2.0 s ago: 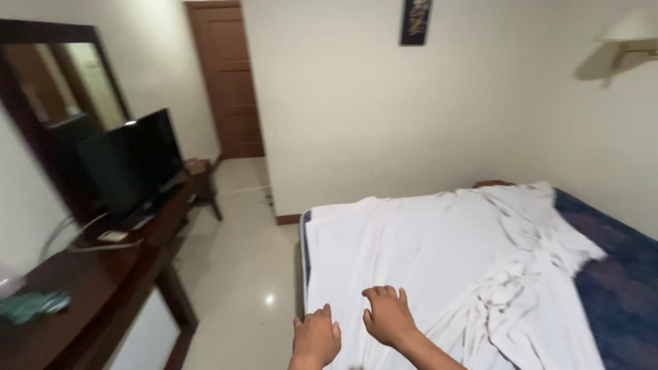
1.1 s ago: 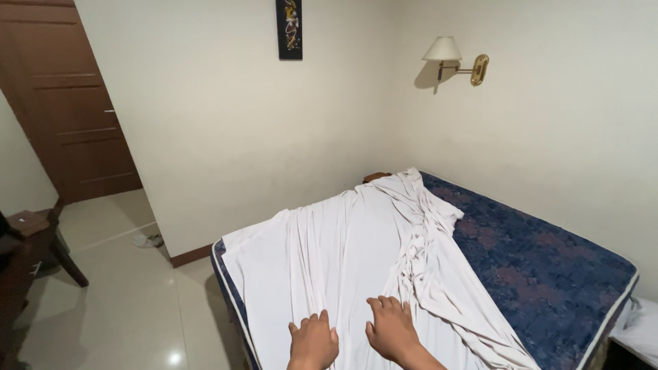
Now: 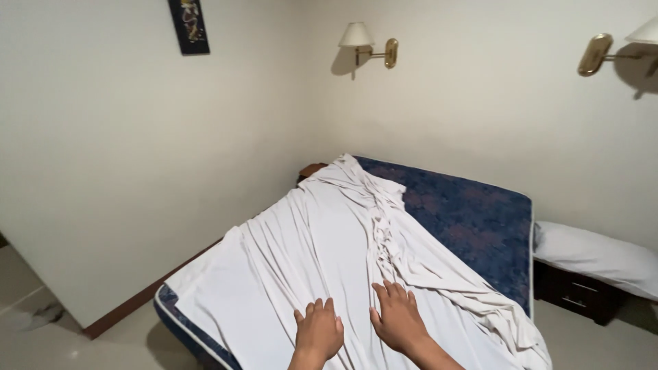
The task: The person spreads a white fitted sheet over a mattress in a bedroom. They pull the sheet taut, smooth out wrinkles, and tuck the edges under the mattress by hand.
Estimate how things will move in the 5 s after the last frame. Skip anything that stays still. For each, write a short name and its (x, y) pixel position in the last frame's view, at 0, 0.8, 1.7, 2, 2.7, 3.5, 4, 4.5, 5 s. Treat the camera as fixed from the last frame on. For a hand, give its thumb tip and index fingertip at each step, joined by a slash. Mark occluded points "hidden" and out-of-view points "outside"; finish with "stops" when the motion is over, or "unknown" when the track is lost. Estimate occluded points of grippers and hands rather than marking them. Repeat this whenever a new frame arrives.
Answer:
left hand: (338, 320)/(327, 301) (367, 300)/(360, 283) (343, 271)/(342, 253) (350, 271)/(349, 253) (351, 259)/(354, 241) (311, 256)/(316, 238) (289, 260)/(292, 243) (244, 245)/(246, 231) (205, 244)/(208, 230)
right hand: (373, 311)/(377, 284) (418, 304)/(425, 281) (368, 271)/(381, 249) (382, 273)/(396, 255) (385, 264)/(401, 248) (336, 260)/(352, 243) (315, 257)/(329, 241) (265, 241)/(278, 226) (223, 240)/(236, 226)

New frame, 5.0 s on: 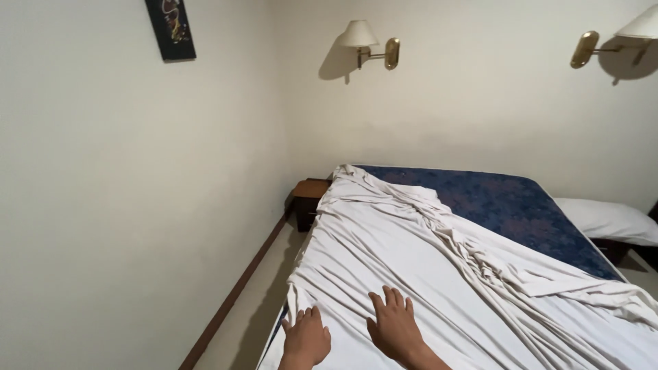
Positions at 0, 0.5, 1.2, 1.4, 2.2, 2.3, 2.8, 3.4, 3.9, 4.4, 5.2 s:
white bed sheet: (427, 267) (427, 267) (427, 267) (427, 267) (427, 267) (427, 267) (427, 267) (415, 290) (413, 286) (414, 286) (406, 294)
left hand: (325, 331)/(312, 308) (305, 309)/(289, 287) (292, 294)/(283, 279) (288, 291)/(283, 273) (295, 326)/(295, 301) (295, 328)/(295, 304) outside/(297, 352) (309, 362)/(303, 338) (309, 349)/(300, 330) (302, 356)/(301, 348) outside/(281, 364)
right hand: (370, 320)/(374, 294) (354, 293)/(357, 271) (350, 290)/(359, 270) (339, 297)/(349, 276) (332, 332)/(344, 312) (333, 337)/(346, 318) outside/(337, 361) (312, 367)/(320, 348) (317, 363)/(330, 335) (334, 361)/(338, 344) outside/(313, 366)

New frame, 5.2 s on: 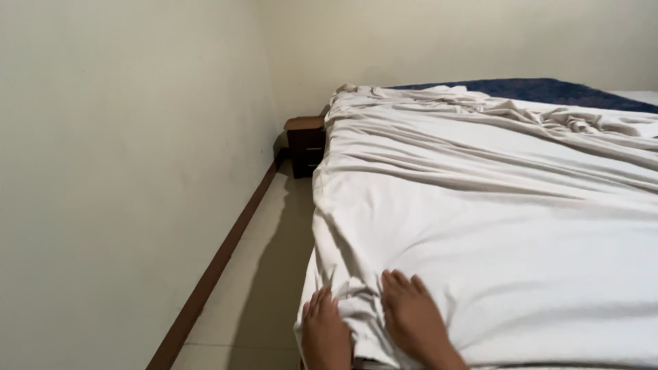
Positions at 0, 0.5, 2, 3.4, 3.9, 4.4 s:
white bed sheet: (473, 187) (475, 201) (479, 205) (479, 211) (478, 212) (482, 208)
left hand: (336, 302)/(331, 291) (328, 320)/(317, 307) (408, 303)/(391, 275) (401, 347)/(406, 340) (413, 349)/(409, 324) (432, 304)/(396, 270)
right hand: (387, 303)/(384, 278) (364, 329)/(366, 302) (439, 301)/(444, 263) (455, 361)/(437, 346) (483, 359)/(465, 334) (481, 293)/(482, 253)

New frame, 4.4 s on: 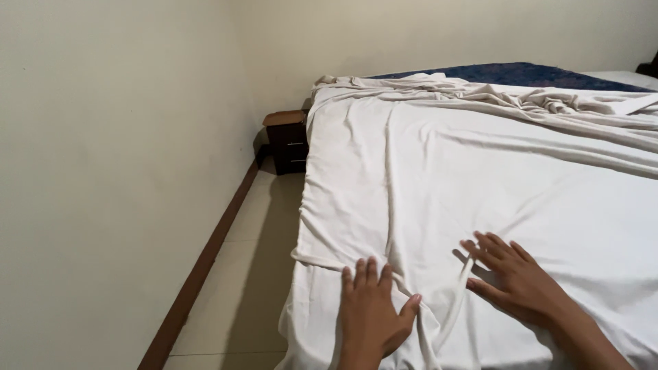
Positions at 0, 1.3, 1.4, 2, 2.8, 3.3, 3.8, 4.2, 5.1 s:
white bed sheet: (463, 195) (468, 201) (468, 201) (467, 197) (455, 194) (450, 197) (451, 199) (454, 198) (479, 183)
left hand: (418, 297)/(380, 265) (463, 323)/(463, 329) (464, 318)/(459, 325) (439, 295)/(435, 277) (327, 296)/(302, 292) unknown
right hand: (466, 281)/(465, 241) (511, 309)/(498, 315) (512, 309)/(499, 316) (477, 289)/(476, 276) (353, 336)/(354, 287) (359, 355)/(344, 338) outside/(348, 367) (409, 310)/(399, 283) (454, 262)/(459, 235)

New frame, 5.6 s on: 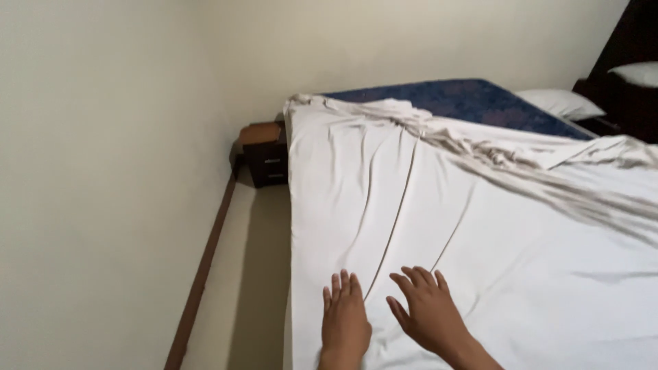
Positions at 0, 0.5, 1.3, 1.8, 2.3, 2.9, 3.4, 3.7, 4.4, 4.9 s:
left hand: (359, 313)/(352, 276) (395, 282)/(373, 248) (471, 281)/(435, 239) (563, 246)/(516, 208) (521, 223)/(484, 184) (538, 194)/(506, 155) (621, 183)/(590, 151) (646, 186)/(606, 156) outside outside
right hand: (392, 300)/(394, 273) (444, 269)/(449, 245) (519, 289)/(520, 255) (603, 243)/(592, 200) (590, 214)/(594, 164) (630, 183)/(632, 131) outside outside outside outside

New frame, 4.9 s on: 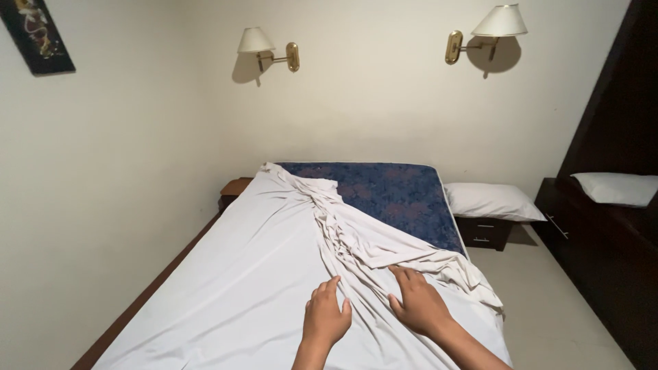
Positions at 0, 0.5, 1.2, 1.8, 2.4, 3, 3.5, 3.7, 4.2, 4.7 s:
left hand: (347, 301)/(336, 277) (345, 301)/(335, 278) (398, 303)/(382, 282) (398, 309)/(381, 287) (423, 291)/(404, 272) (456, 283)/(437, 266) (450, 281)/(432, 264) (449, 277)/(430, 262) (470, 254)/(451, 241) (467, 249)/(449, 236)
right hand: (390, 297)/(391, 266) (387, 302)/(389, 274) (439, 286)/(432, 257) (439, 299)/(433, 269) (462, 285)/(454, 256) (490, 271)/(482, 246) (484, 271)/(476, 246) (481, 268)/(470, 243) (494, 237)/(483, 215) (495, 237)/(483, 213)

